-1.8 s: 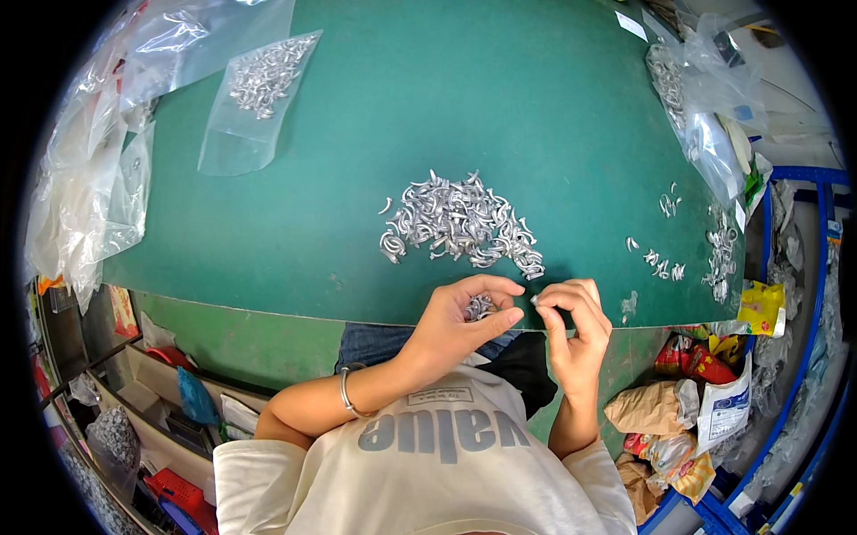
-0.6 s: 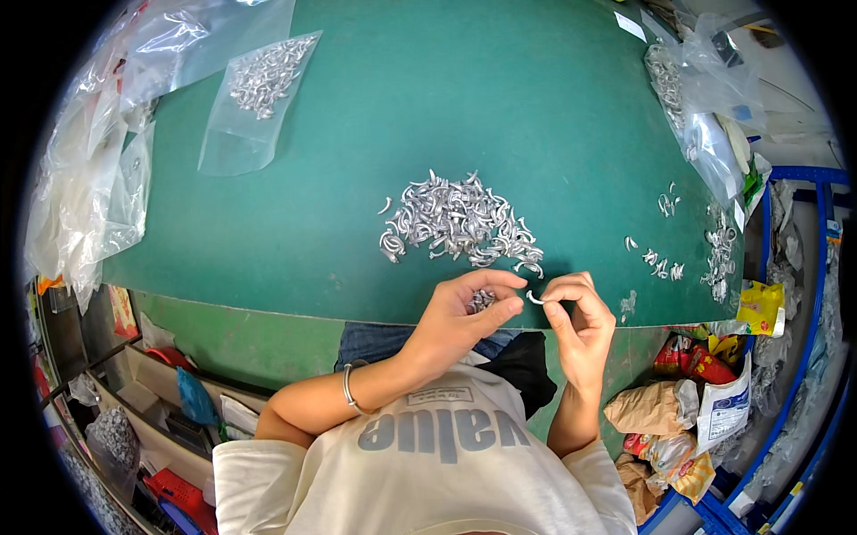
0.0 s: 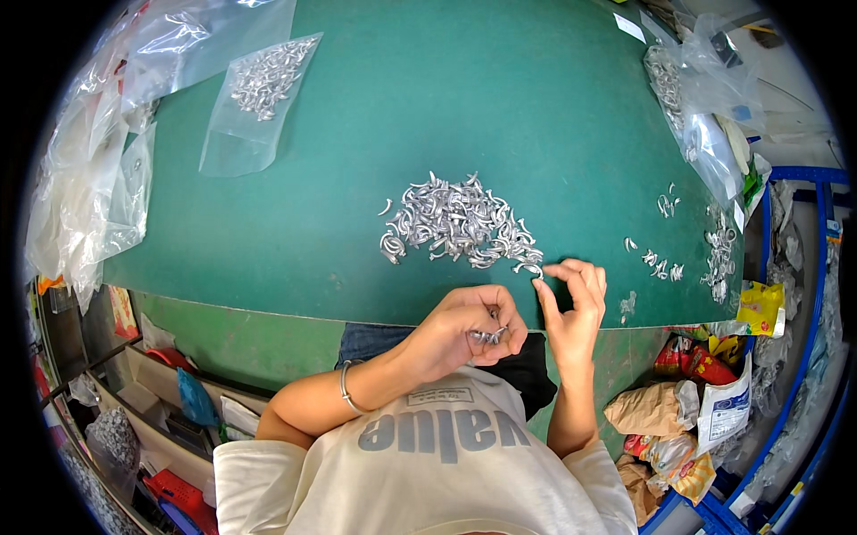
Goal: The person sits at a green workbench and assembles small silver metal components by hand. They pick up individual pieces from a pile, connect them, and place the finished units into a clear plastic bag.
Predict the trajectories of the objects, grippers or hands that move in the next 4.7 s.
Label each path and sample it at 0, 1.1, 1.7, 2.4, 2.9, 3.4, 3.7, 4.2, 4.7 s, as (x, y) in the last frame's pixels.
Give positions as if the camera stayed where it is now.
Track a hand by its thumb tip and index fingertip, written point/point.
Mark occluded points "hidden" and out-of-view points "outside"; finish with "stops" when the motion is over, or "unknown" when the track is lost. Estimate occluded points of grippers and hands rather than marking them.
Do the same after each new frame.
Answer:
handful of small silver metal pieces: (487, 334) (487, 324) (471, 308) (488, 330) (484, 319) (480, 308) (482, 307) (481, 324) (476, 304)
small curved silver piece: hidden (524, 278) (524, 306) hidden hidden hidden hidden hidden hidden
small curved silver piece: hidden hidden hidden hidden (545, 267) (529, 306) (528, 313) hidden hidden
small curved silver piece: hidden hidden hidden hidden hidden (551, 260) (551, 260) (551, 262) (522, 302)
left hand: (508, 307)/(503, 323) (504, 294)/(504, 306) (514, 310)/(515, 299) (503, 299)/(501, 315) (505, 291)/(522, 299) (520, 311)/(522, 306) stops
right hand: (541, 284)/(551, 274) (532, 286)/(536, 279) (525, 309)/(532, 299) (543, 281)/(550, 262) (547, 274)/(555, 267) (525, 311)/(532, 299) (526, 318)/(531, 307) (555, 270)/(562, 262) (529, 310)/(533, 303)

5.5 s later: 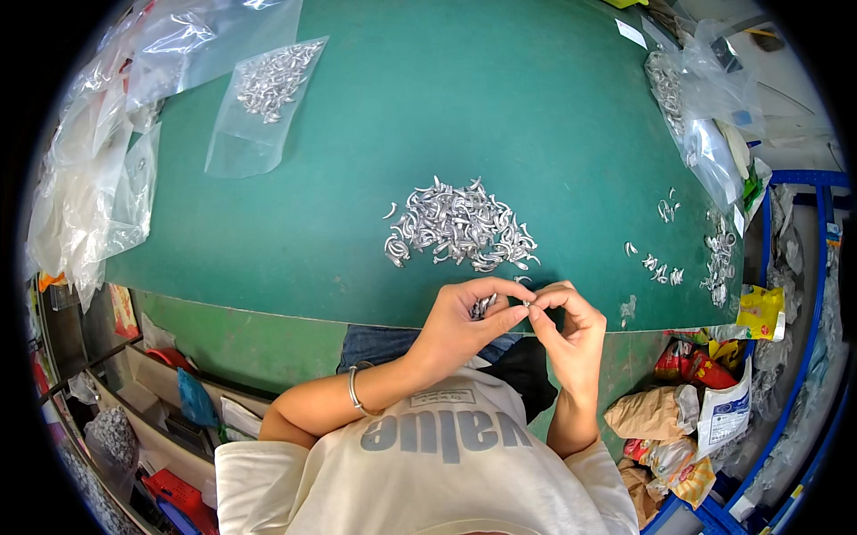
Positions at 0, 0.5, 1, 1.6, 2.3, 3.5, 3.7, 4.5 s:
handful of small silver metal pieces: (482, 306) (485, 324) (477, 306) (485, 306) (480, 305) (477, 301) (481, 315) (475, 301)
small curved silver piece: (526, 304) (513, 315) hidden hidden hidden hidden hidden hidden
small curved silver piece: (524, 280) (524, 280) (524, 280) (524, 280) (531, 306) (520, 304) (510, 302) hidden
left hand: (522, 311)/(526, 299) (509, 294)/(506, 308) (518, 311)/(521, 293) (515, 310)/(511, 314) (517, 316)/(515, 305) (512, 305)/(513, 299) (502, 288)/(505, 302) (519, 303)/(524, 285)
right hand: (528, 311)/(535, 305) (531, 301)/(538, 293) (523, 304)/(529, 297) (525, 311)/(529, 299) (531, 310)/(534, 298) (522, 304)/(523, 298) (531, 291)/(531, 282) (524, 297)/(519, 291)

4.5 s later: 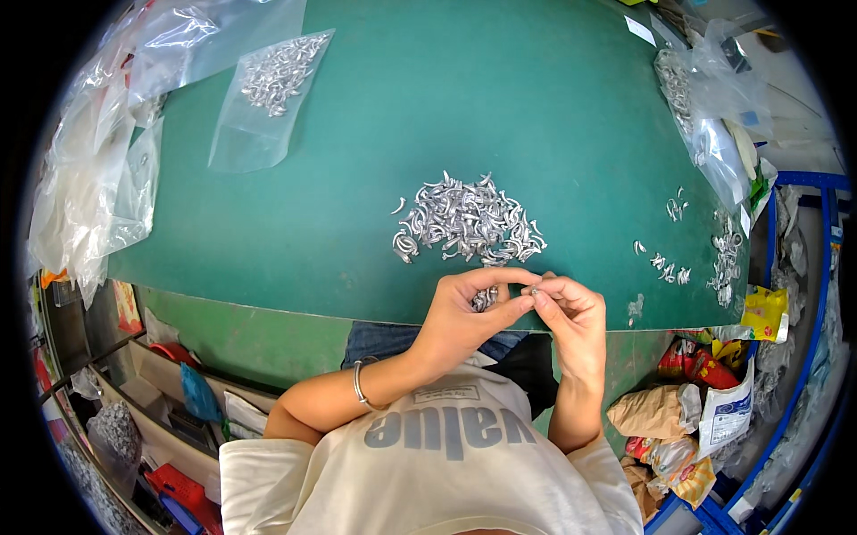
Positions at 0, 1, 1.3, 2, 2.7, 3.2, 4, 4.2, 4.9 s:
handful of small silver metal pieces: (485, 298) (482, 303) (476, 288) (487, 319) hidden hidden hidden hidden hidden
left hand: (529, 301)/(534, 283) (502, 276)/(513, 278) (521, 292)/(522, 276) (505, 287)/(518, 301) (501, 287)/(519, 299) (502, 282)/(517, 282) (496, 234)/(501, 239) (518, 218)/(525, 222) (548, 209)/(553, 211)
right hand: (534, 295)/(528, 288) (541, 262)/(544, 248) (535, 284)/(534, 268) (555, 270)/(557, 257) (517, 262)/(530, 240) (510, 246)/(518, 236) (504, 262)/(507, 249) (508, 260)/(511, 249) (524, 255)/(529, 246)

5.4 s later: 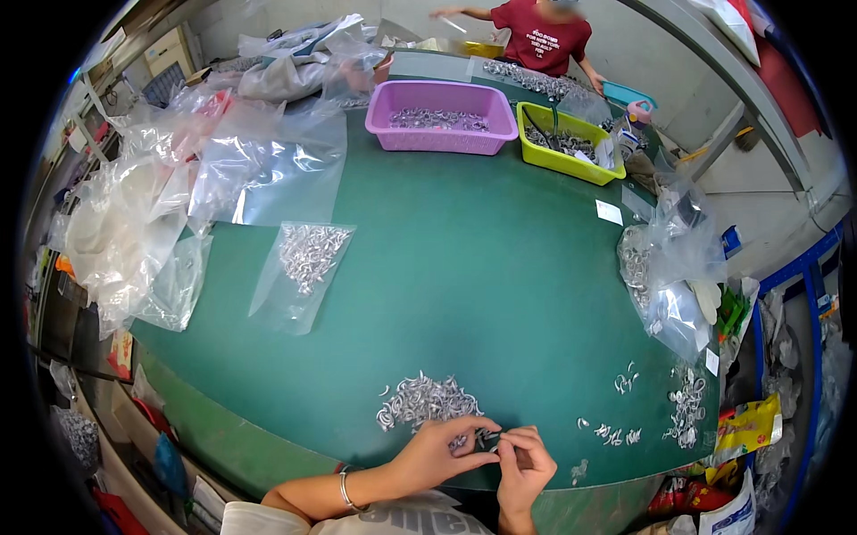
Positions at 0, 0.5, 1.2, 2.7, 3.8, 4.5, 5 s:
handful of small silver metal pieces: (459, 443) (447, 457) (442, 449) hidden (445, 436) (437, 436) (435, 451)
left hand: (491, 458)/(496, 429) (474, 462)/(477, 453) (473, 458)/(471, 454) (447, 427)/(461, 424) (472, 444)/(474, 431) (469, 439)/(471, 436) (454, 435)/(451, 448)
right hand: (498, 441)/(503, 435) (484, 453)/(487, 449) (475, 461)/(479, 459) (490, 430)/(495, 429) (489, 434)/(493, 432) (477, 442)/(476, 440) (466, 445)/(469, 443)

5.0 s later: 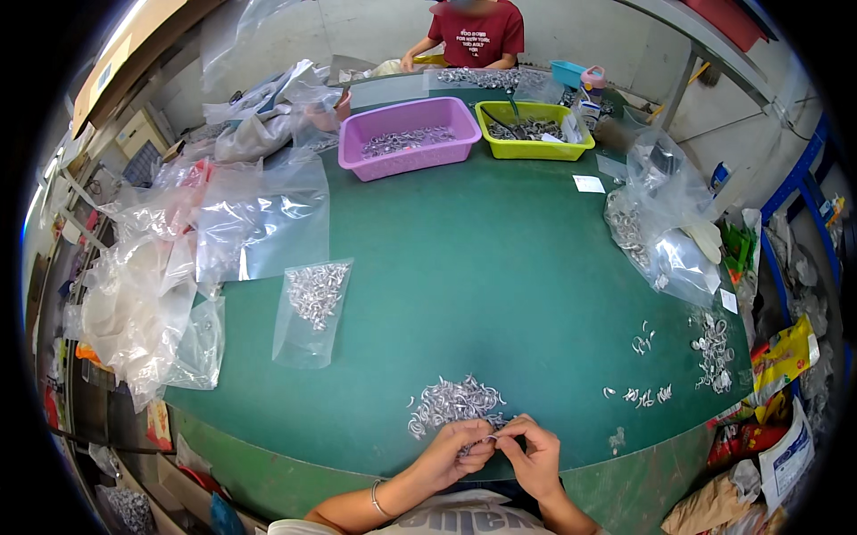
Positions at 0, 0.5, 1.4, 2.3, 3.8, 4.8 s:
small curved silver piece: hidden hidden (523, 418) (514, 453) hidden hidden
left hand: (483, 429)/(483, 442) (460, 417)/(469, 432) (484, 440)/(488, 438) (502, 461)/(505, 448) (502, 455)/(504, 446) (477, 439)/(487, 448)
right hand: (498, 436)/(500, 434) (489, 429)/(488, 414) (532, 416)/(531, 408) (516, 453)/(512, 447) (511, 458)/(512, 448) (533, 399)/(533, 395)

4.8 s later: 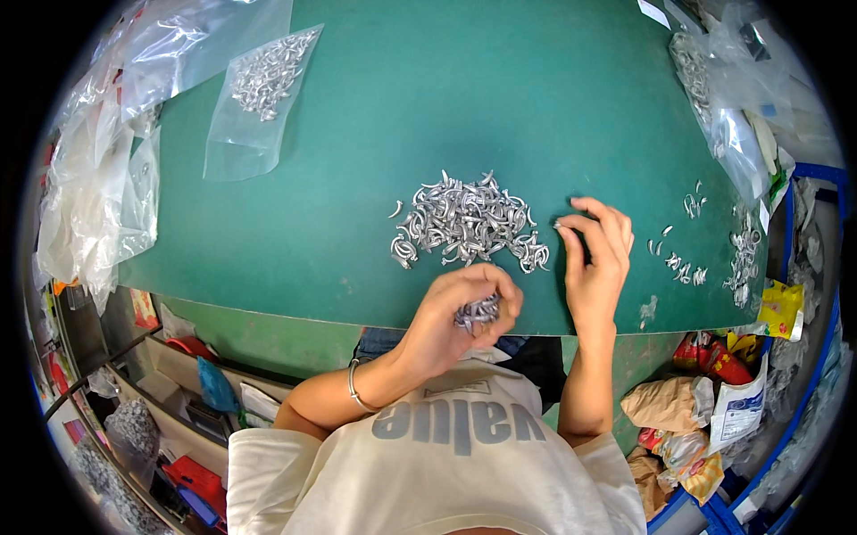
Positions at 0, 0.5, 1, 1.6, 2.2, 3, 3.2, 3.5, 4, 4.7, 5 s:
handful of small silver metal pieces: (477, 312) (484, 298) (487, 301) (496, 312) (497, 320) (477, 304) (472, 298) (480, 303) (474, 346) hidden hidden
small curved silver piece: (556, 225) (544, 293) (546, 303) (556, 321) (559, 333) hidden hidden hidden hidden hidden hidden
small curved silver piece: hidden hidden hidden hidden hidden (534, 250) (548, 263) (536, 296) (506, 348) hidden hidden
left hand: (495, 280)/(507, 295) (533, 300)/(538, 291) (534, 305)/(540, 299) (545, 328)/(554, 316) (548, 341)/(559, 327) (518, 298)/(529, 298) (518, 294)/(528, 286) (530, 312)/(536, 291) (505, 327)/(495, 340) (508, 285)/(519, 320) (505, 281)/(523, 308)
right hand: (567, 230)/(569, 225) (541, 299)/(552, 291) (546, 305)/(557, 298) (555, 323)/(572, 316) (554, 331)/(573, 335) (546, 256)/(551, 244) (553, 273)/(560, 269) (550, 306)/(552, 294) (556, 273)/(567, 248) (553, 270)/(561, 257) (564, 265)/(569, 262)

